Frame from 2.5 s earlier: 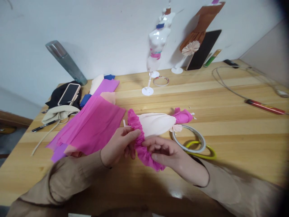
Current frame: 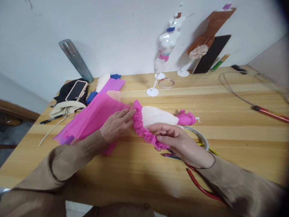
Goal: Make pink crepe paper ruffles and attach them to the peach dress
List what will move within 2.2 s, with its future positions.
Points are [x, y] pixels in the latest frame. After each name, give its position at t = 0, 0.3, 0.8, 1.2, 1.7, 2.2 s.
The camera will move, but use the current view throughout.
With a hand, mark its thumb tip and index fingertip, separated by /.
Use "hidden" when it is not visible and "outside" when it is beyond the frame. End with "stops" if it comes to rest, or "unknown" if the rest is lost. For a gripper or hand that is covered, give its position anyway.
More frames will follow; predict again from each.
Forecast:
peach dress with pink ruffle on a mini mannequin: [157, 121] [157, 120] [152, 127] [146, 127] [146, 129] [149, 128]
left hand: [130, 122]/[133, 121] [130, 121]/[131, 126] [130, 137]/[131, 139] [123, 127]/[129, 124] [138, 125]/[134, 122] [149, 125]/[135, 130]
right hand: [154, 137]/[147, 130] [166, 128]/[156, 120] [166, 122]/[156, 115] [154, 117]/[146, 112] [153, 117]/[146, 112] [156, 117]/[151, 113]

